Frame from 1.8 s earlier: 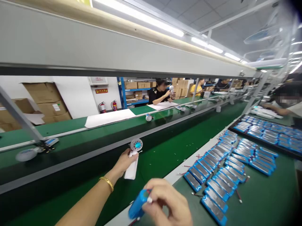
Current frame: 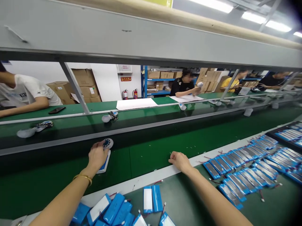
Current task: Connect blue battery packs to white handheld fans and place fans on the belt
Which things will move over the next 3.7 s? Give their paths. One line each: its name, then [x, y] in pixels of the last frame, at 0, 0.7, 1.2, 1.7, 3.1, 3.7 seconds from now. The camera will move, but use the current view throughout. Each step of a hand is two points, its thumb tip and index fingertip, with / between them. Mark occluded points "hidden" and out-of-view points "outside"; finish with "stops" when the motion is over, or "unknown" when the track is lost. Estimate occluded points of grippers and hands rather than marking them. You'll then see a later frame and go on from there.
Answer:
white handheld fan: [106, 154] [87, 157] stops
blue battery pack: [104, 164] [83, 164] stops
left hand: [109, 149]/[106, 143] [132, 156]/[130, 161] [153, 157]/[152, 159] [154, 158]/[155, 156] [131, 170]/[134, 159] [120, 171]/[121, 169]
right hand: [169, 159]/[172, 159] [181, 152]/[183, 150] [172, 155]/[174, 153] [170, 150]/[171, 149] [134, 159]/[135, 158] [126, 139]/[127, 136]

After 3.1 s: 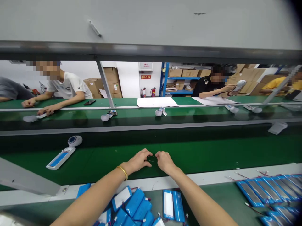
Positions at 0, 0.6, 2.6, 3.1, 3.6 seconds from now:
blue battery pack: [168, 204] hidden [168, 205] [173, 196] [180, 182]
white adhesive backing paper: [168, 204] hidden [167, 204] [172, 196] [179, 182]
left hand: [151, 167]/[153, 157] [140, 165]/[141, 163] unknown
right hand: [153, 157]/[154, 156] [146, 136]/[147, 132] outside/[167, 199] unknown

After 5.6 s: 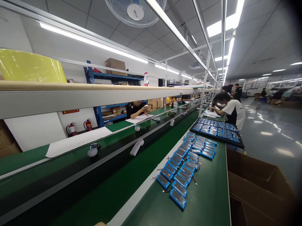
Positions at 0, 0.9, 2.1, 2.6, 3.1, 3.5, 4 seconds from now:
blue battery pack: hidden outside outside [112, 213] [104, 206] [87, 220] outside
white handheld fan: [137, 147] [137, 147] [137, 147] [137, 147] [84, 175] [76, 207] outside

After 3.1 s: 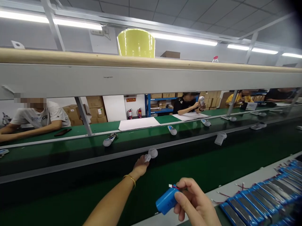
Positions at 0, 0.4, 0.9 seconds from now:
blue battery pack: [168, 200] [155, 204] outside
white handheld fan: [149, 156] [155, 187] [154, 202]
left hand: [151, 161]/[148, 158] [149, 185]/[158, 187] [146, 195]/[159, 200]
right hand: [177, 188]/[174, 188] [164, 201]/[161, 197] [156, 210]/[152, 207]

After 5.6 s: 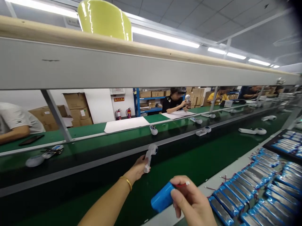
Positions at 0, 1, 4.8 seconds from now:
white handheld fan: [150, 157] outside hidden
blue battery pack: [163, 197] outside hidden
left hand: [149, 159]/[148, 155] [144, 211]/[149, 210] [143, 163]/[144, 153]
right hand: [173, 186]/[171, 182] [147, 212]/[143, 210] outside/[183, 206]

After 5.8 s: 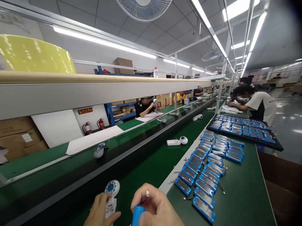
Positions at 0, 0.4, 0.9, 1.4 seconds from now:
white handheld fan: [111, 200] outside hidden hidden
blue battery pack: [138, 217] outside outside outside
left hand: [116, 209]/[113, 196] [114, 202]/[109, 203] [119, 206]/[118, 203] [114, 216]/[114, 206]
right hand: [140, 221]/[133, 209] outside/[130, 214] outside outside

